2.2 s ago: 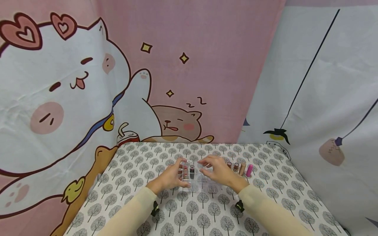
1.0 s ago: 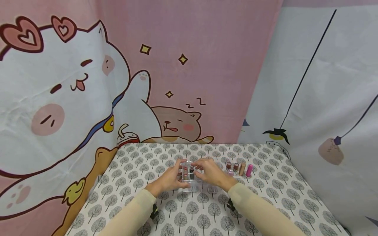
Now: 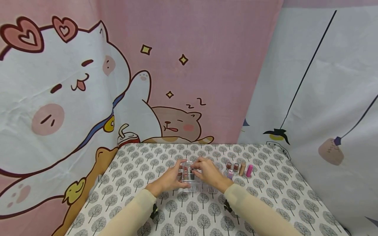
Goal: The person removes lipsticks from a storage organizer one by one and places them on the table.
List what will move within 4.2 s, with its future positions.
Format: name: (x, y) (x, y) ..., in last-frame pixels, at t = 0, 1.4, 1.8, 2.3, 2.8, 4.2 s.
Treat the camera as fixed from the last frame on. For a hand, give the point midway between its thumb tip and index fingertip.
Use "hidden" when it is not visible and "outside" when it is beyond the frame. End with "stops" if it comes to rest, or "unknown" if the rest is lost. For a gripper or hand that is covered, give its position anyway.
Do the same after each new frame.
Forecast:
black lipstick: (192, 174) (192, 173) (192, 172) (192, 168) (196, 166) (222, 162)
right hand: (195, 169) (195, 169) (195, 167) (196, 165) (200, 162) (228, 157)

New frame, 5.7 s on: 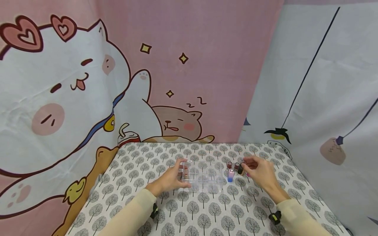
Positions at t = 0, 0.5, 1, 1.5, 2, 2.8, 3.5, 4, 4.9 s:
black lipstick: (241, 169) (240, 173) (238, 176) stops
right hand: (248, 163) (246, 168) (245, 171) (244, 172) (244, 172) (245, 171) (235, 164) (219, 165) (195, 173)

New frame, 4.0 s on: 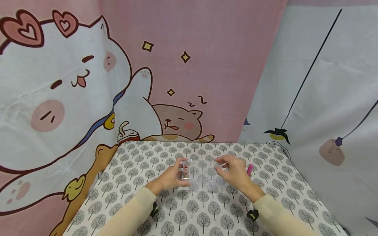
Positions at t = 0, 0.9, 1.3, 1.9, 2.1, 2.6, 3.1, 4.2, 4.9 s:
slim clear and gold lipstick: (185, 174) (185, 174) (185, 174) (185, 174) (185, 174) (185, 173) (186, 172) (189, 171) (200, 168)
right hand: (219, 165) (195, 172) (191, 172) (189, 173) (189, 173) (189, 173) (189, 172) (194, 166) (204, 162)

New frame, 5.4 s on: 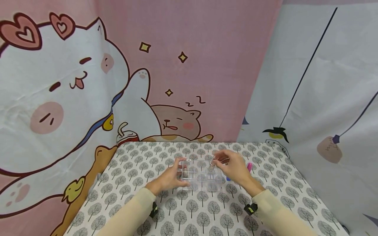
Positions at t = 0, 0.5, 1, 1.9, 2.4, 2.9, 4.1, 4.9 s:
slim clear and gold lipstick: (212, 166) (227, 163) (239, 161) (244, 169) (243, 173) stops
right hand: (218, 159) (233, 155) (247, 153) (251, 163) (249, 170) (249, 173) (248, 163) (231, 163)

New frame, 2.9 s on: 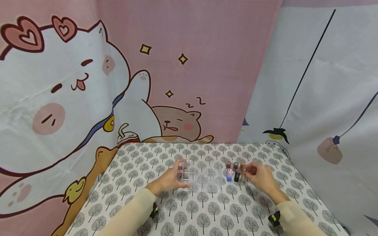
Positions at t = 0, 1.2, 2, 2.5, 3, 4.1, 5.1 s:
right hand: (249, 174) (248, 163) (231, 163) (216, 165) (207, 167) (193, 168) (190, 169)

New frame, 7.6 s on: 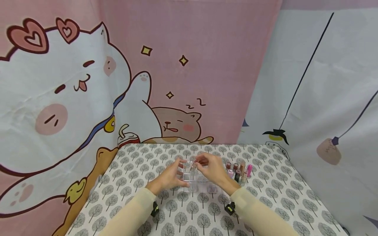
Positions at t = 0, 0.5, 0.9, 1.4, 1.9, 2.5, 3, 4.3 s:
slim clear and gold lipstick: (194, 167) (198, 168) (206, 167) (216, 168) (224, 166) (237, 162) (251, 161) (251, 176)
right hand: (199, 163) (205, 163) (213, 163) (222, 164) (232, 162) (246, 158) (260, 157) (259, 172)

